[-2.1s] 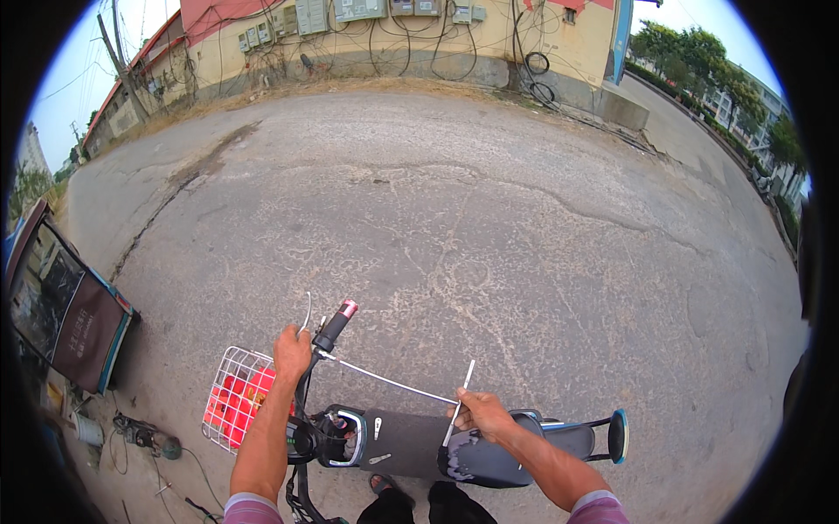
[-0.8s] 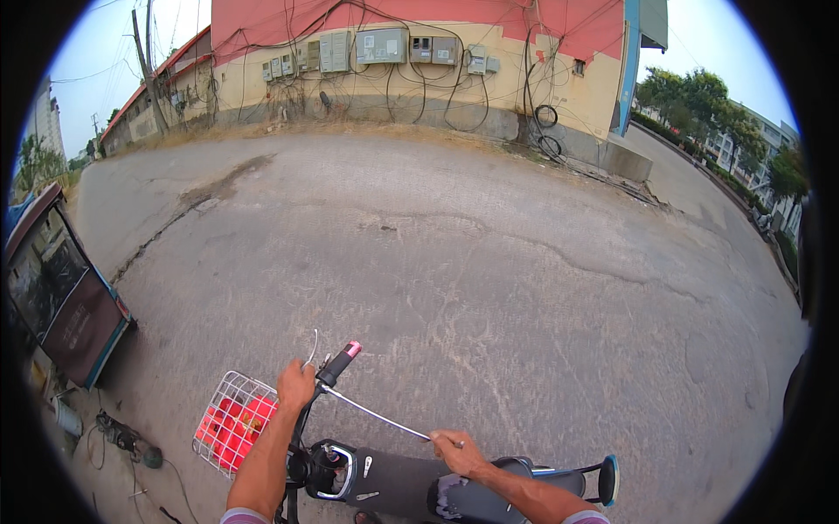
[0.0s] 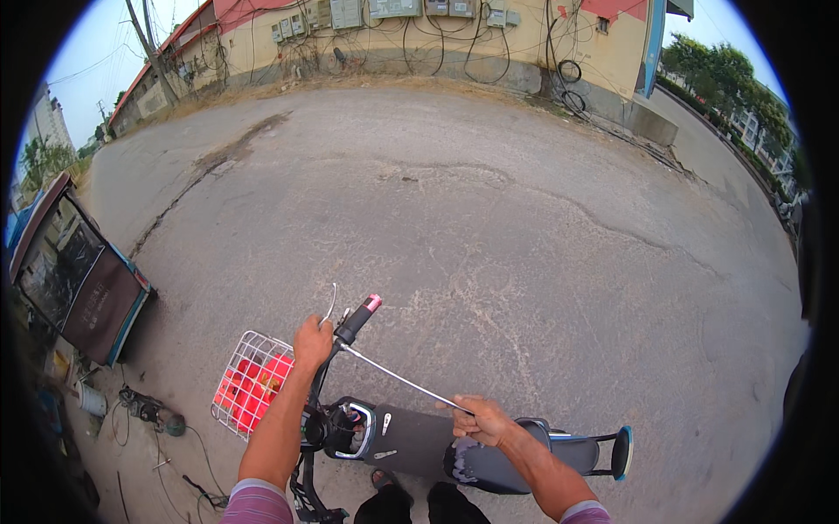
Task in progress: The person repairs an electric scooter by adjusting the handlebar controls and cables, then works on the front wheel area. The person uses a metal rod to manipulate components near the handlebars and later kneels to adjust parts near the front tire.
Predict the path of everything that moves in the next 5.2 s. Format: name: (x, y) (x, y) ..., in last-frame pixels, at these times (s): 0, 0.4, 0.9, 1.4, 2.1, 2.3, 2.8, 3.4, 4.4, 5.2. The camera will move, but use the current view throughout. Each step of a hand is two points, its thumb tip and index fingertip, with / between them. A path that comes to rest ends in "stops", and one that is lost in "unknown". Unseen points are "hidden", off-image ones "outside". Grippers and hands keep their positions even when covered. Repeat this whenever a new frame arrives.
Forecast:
right hand: (459, 395)/(439, 408) (463, 412)/(455, 413) (449, 416)/(443, 411) (450, 404)/(444, 419) (463, 398)/(468, 402) (471, 411)/(476, 393) (471, 404)/(466, 417) (470, 403)/(474, 395) (472, 402)/(472, 397) (467, 404)/(468, 417)

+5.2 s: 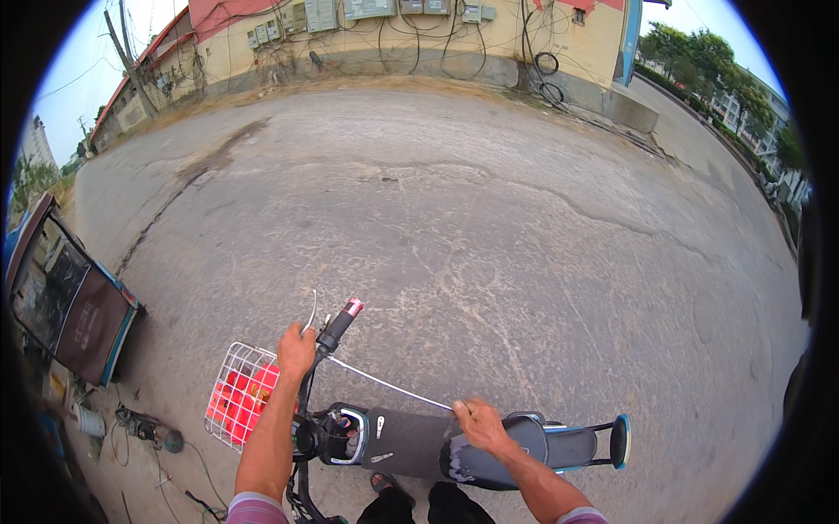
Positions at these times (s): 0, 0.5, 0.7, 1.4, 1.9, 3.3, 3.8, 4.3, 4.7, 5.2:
right hand: (454, 404)/(457, 417) (456, 410)/(463, 395) (459, 428)/(458, 404) (457, 396)/(450, 419) (453, 408)/(459, 410) (455, 408)/(452, 417) (441, 410)/(447, 398) (442, 404)/(431, 423) (442, 414)/(430, 427) (432, 430)/(432, 431)

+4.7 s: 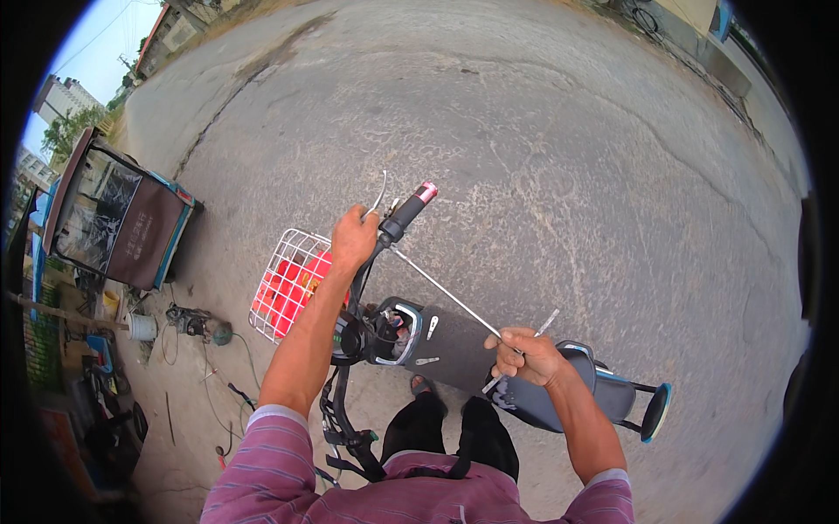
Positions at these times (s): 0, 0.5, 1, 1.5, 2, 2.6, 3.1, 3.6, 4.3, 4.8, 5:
right hand: (507, 333)/(490, 346) (492, 349)/(491, 350) (500, 335)/(503, 323) (504, 333)/(492, 349) (492, 343)/(495, 346) (501, 319)/(495, 337) (496, 341)/(493, 352) (493, 337)/(498, 344) (500, 334)/(497, 355) (492, 340)/(500, 344) (493, 336)/(501, 340)

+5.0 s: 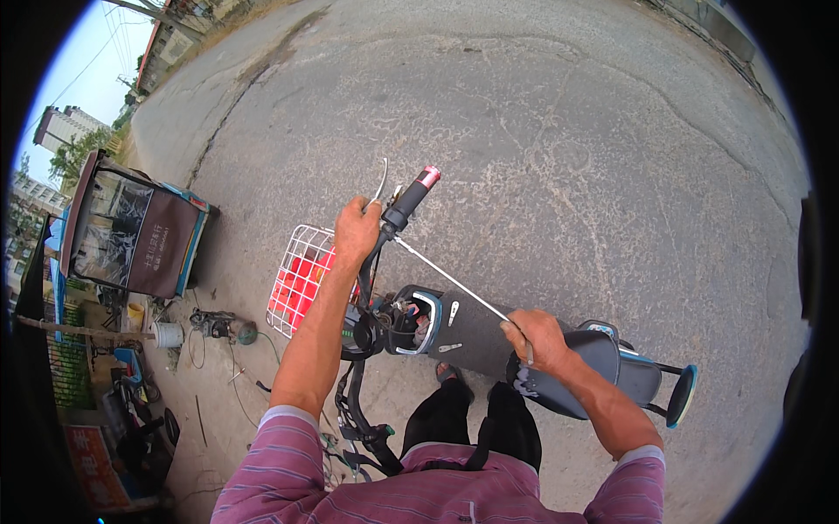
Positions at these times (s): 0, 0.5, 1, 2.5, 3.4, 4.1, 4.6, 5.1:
metal T-handle socket wrench: (456, 282) (460, 274) (460, 282) (465, 283) (540, 338) (517, 376) (407, 376) (329, 411)
left hand: (377, 203)/(369, 208) (376, 201)/(370, 209) (377, 202)/(372, 207) (376, 201)/(370, 212) (396, 185)/(390, 195) (343, 242)/(343, 223) (433, 365)/(468, 378) (319, 378)/(360, 399)
right hand: (507, 323)/(517, 326) (515, 298)/(518, 320) (519, 318)/(521, 337) (522, 304)/(518, 327) (586, 375)/(573, 396) (582, 403)/(569, 421) (525, 420)/(526, 404) (598, 377)/(606, 380)

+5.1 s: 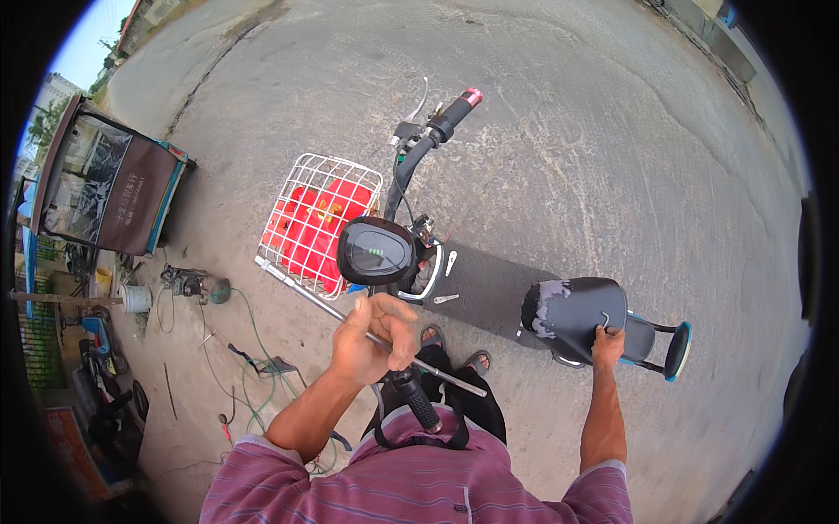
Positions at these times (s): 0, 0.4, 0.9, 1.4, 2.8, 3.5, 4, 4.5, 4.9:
metal T-handle socket wrench: (367, 334) (315, 341) (285, 280) (342, 214) (372, 176) (374, 173) (371, 166) (368, 171) (372, 174)
small L-shaped hex key: (606, 321) (596, 314) (421, 293) (429, 317) (423, 316) (425, 322) (423, 318) (419, 306) (441, 256)
electric scooter with white wire basket: (472, 286) (472, 286) (472, 286) (483, 288) (479, 287) (472, 284) (460, 281) (447, 279) (431, 270)
left hand: (354, 292)/(408, 315) (290, 288)/(332, 304) (294, 246)/(309, 261) (356, 200)/(369, 212) (389, 147)/(407, 158) (396, 152)/(401, 155) (391, 152)/(397, 141) (394, 167)/(398, 164) (392, 173)/(406, 170)
right hand: (600, 327)/(607, 331) (591, 319)/(593, 319) (434, 315)/(438, 284) (436, 335)/(445, 313) (430, 335)/(439, 320) (432, 335)/(442, 322) (430, 332)/(440, 318) (428, 328)/(437, 312) (447, 264)/(463, 232)

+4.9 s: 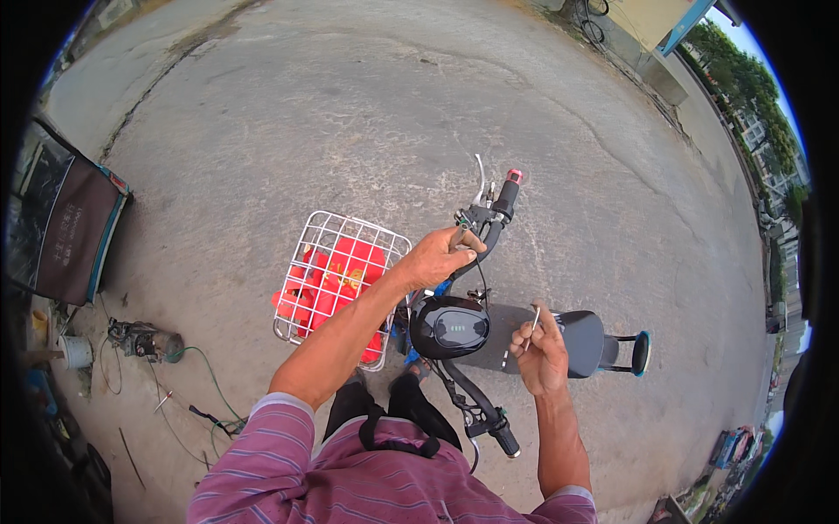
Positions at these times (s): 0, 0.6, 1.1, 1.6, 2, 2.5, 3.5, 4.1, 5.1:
metal T-handle socket wrench: (446, 252) (449, 261) (422, 245) (328, 269) (322, 310) (325, 299) (332, 300) (319, 286) (319, 286)
small L-shaped hex key: (532, 327) (489, 218) (511, 224) (525, 238) (530, 250) (530, 253) (527, 258) (520, 279) (474, 299)
black handlebar switch with cable: (463, 219) (462, 220) (481, 214) (506, 231) (517, 239) (512, 249) (503, 257) (502, 279) (457, 296)
electric scooter with white wire basket: (498, 334) (498, 334) (498, 334) (498, 334) (498, 334) (498, 334) (498, 334) (494, 330) (505, 309)
left hand: (472, 254)/(480, 249) (470, 254)/(477, 252) (440, 228)/(446, 234) (314, 199)/(326, 204) (298, 252)/(308, 256) (302, 254)/(299, 254) (326, 256)/(323, 247) (460, 224)/(466, 227) (486, 208)/(493, 218)
right hand: (536, 332)/(533, 304) (478, 225)/(477, 221) (495, 232)/(485, 210) (517, 240)/(503, 225) (524, 253)/(513, 239) (519, 262)/(513, 237) (506, 274)/(506, 241) (501, 296)/(500, 265) (469, 306)/(465, 282)

